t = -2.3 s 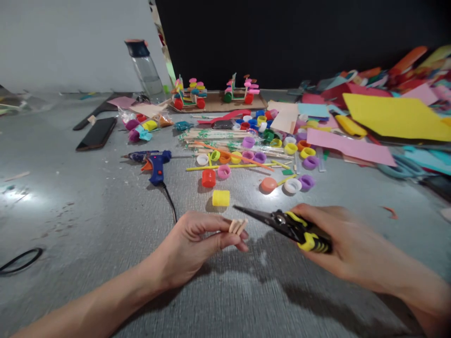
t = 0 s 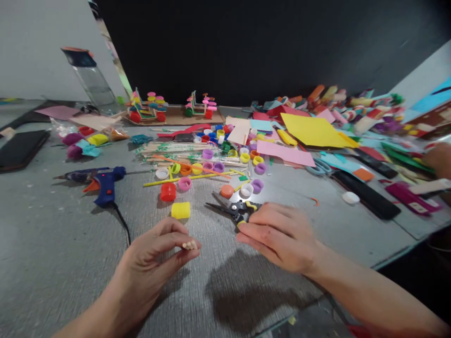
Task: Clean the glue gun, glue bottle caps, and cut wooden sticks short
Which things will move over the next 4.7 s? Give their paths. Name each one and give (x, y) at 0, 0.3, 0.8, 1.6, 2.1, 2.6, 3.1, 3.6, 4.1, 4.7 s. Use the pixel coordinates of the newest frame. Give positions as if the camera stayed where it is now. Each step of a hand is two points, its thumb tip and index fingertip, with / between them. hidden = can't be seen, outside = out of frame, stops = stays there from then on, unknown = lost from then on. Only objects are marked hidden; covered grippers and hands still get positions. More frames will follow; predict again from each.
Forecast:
bunch of short wooden sticks: (190, 245) (194, 253) (196, 255) (189, 262) (193, 254) (196, 249) (199, 247) (202, 244) (203, 245) (202, 241)
left hand: (195, 247)/(201, 254) (199, 252)/(200, 264) (198, 254)/(203, 263) (203, 265)/(188, 284) (194, 251)/(189, 271) (200, 252)/(195, 267) (200, 252)/(194, 268) (202, 255)/(200, 257) (201, 252)/(202, 264) (195, 250)/(190, 264)
right hand: (240, 234)/(241, 233) (246, 233)/(239, 237) (241, 239)/(232, 241) (189, 262)/(195, 271) (190, 265)/(194, 261) (197, 251)/(200, 261) (199, 250)/(202, 262) (203, 248)/(206, 255) (196, 244)/(208, 244) (206, 234)/(211, 234)

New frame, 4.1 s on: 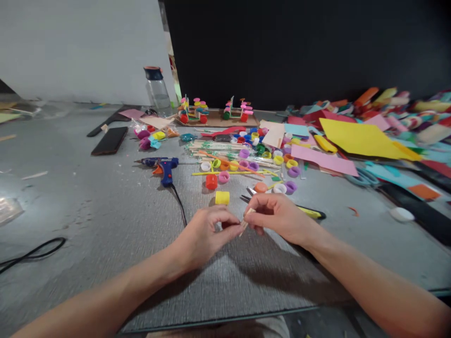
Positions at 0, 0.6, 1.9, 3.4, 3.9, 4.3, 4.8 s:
bunch of short wooden sticks: (246, 222) (244, 219) (263, 220) hidden hidden hidden (251, 193)
joined red bottle caps: (211, 182) (211, 182) (211, 182) (211, 182) (217, 177) (218, 194) (253, 171)
joined yellow bottle caps: (222, 198) (222, 198) (222, 198) (216, 214) stops
left hand: (243, 227)/(243, 236) (237, 226)/(233, 235) (252, 223)/(245, 228) (216, 221)/(223, 204) (211, 207)/(210, 192) (225, 209)/(215, 184) (221, 223)/(217, 206)
right hand: (242, 218)/(249, 222) (250, 212)/(252, 214) (262, 224)/(255, 221) (233, 193)/(225, 182) (213, 185)/(208, 172) (213, 203)/(212, 181) (265, 164)/(245, 150)

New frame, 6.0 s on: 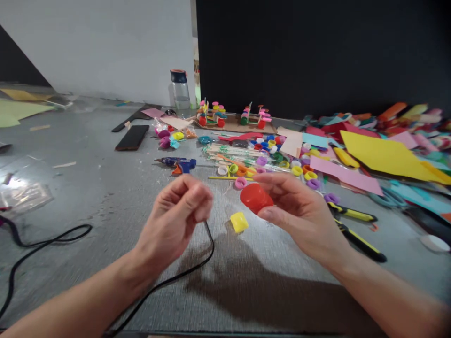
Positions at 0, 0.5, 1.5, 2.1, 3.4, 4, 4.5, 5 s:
bunch of short wooden sticks: (275, 201) (275, 201) (275, 201) (275, 201) (275, 201) (248, 206) (238, 193) (237, 193)
joined red bottle caps: (256, 198) (255, 189) (263, 188) stops
joined yellow bottle caps: (239, 223) (239, 223) (225, 226) (226, 216) (225, 209) (225, 209) (224, 210) (228, 210)
left hand: (208, 183)/(204, 201) (213, 188)/(215, 193) (231, 243)/(227, 214) (224, 221)/(218, 212) (225, 217)/(225, 206) (223, 216)/(225, 205) (224, 217)/(224, 209) (224, 217)/(229, 205)
right hand: (255, 210)/(256, 181) (253, 190)/(246, 180) (232, 235)/(229, 222) (232, 223)/(232, 218) (279, 187)/(281, 192) (258, 205)/(260, 211) (248, 197)/(247, 201) (238, 220)/(235, 197)

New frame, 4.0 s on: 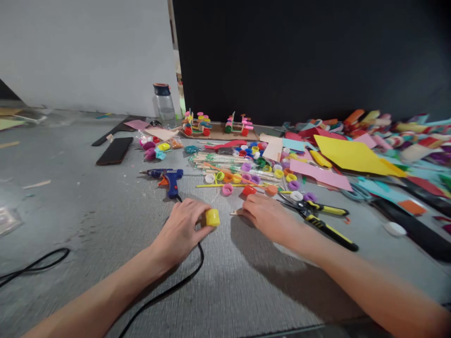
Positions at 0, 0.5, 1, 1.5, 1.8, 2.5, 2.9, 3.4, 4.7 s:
bunch of short wooden sticks: (235, 213) (225, 201) stops
joined red bottle caps: (249, 192) (249, 192) (249, 192) (249, 192) (250, 194) (249, 216) stops
left hand: (212, 225)/(213, 214) (213, 226)/(212, 217) (213, 226)/(216, 214) (216, 229)/(218, 219) (217, 229)/(217, 219) (214, 226)/(215, 214) (214, 220)/(215, 209) (207, 209)/(209, 200) (197, 196)/(202, 195)
right hand: (245, 211)/(247, 217) (235, 204)/(234, 208) (227, 228)/(222, 205) (247, 197)/(243, 181) (252, 199)/(247, 185) (253, 221)/(250, 213) (251, 220)/(246, 211) (281, 171)/(278, 173) (279, 160)/(281, 157)

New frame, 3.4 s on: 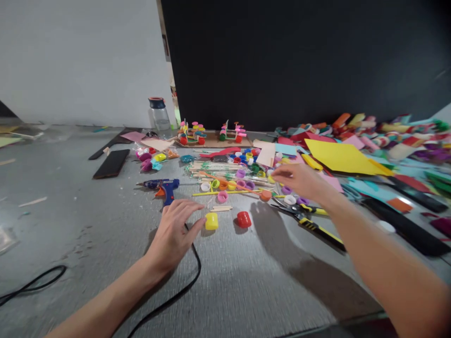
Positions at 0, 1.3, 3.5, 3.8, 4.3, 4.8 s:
long wooden stick: hidden hidden (271, 230) (270, 230) (281, 234) (247, 256)
left hand: (204, 218)/(205, 209) (193, 206)/(198, 204) unknown
right hand: (274, 177)/(271, 179) (272, 166)/(274, 163) (319, 238)/(311, 244) (320, 240)/(312, 245) (329, 249)/(323, 254) (295, 252)/(291, 259)

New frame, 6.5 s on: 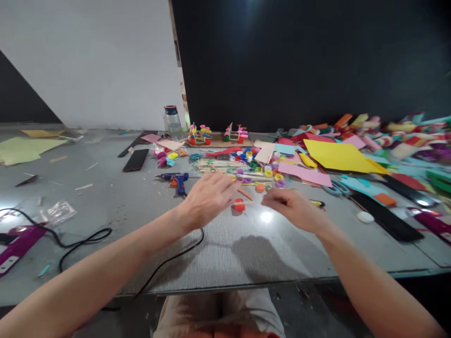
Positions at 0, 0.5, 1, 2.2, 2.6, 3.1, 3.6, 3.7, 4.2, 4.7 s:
long wooden stick: (244, 172) (231, 178) (213, 170) (221, 168) (228, 170) (230, 171) (214, 164) (210, 162) (213, 151) hidden
pair of wooden chopsticks: hidden hidden (242, 175) (252, 171) (253, 169) (264, 169) (296, 163) (300, 161) (284, 172) (262, 189)
left hand: (232, 198)/(235, 193) (230, 187)/(230, 196) (219, 179)/(219, 185) (222, 185)/(216, 194) (227, 188)/(221, 196) (230, 188)/(226, 197) (216, 179)/(211, 187) (212, 173)/(209, 176) (212, 157)/(208, 153) (253, 183)/(251, 193)
right hand: (265, 198)/(269, 206) (277, 169)/(269, 169) (251, 179)/(252, 173) (263, 167)/(263, 176) (266, 162)/(263, 170) (251, 171)/(245, 179) (314, 154)/(308, 155) (329, 154)/(322, 155) (312, 154)/(306, 158) (281, 163)/(277, 168)

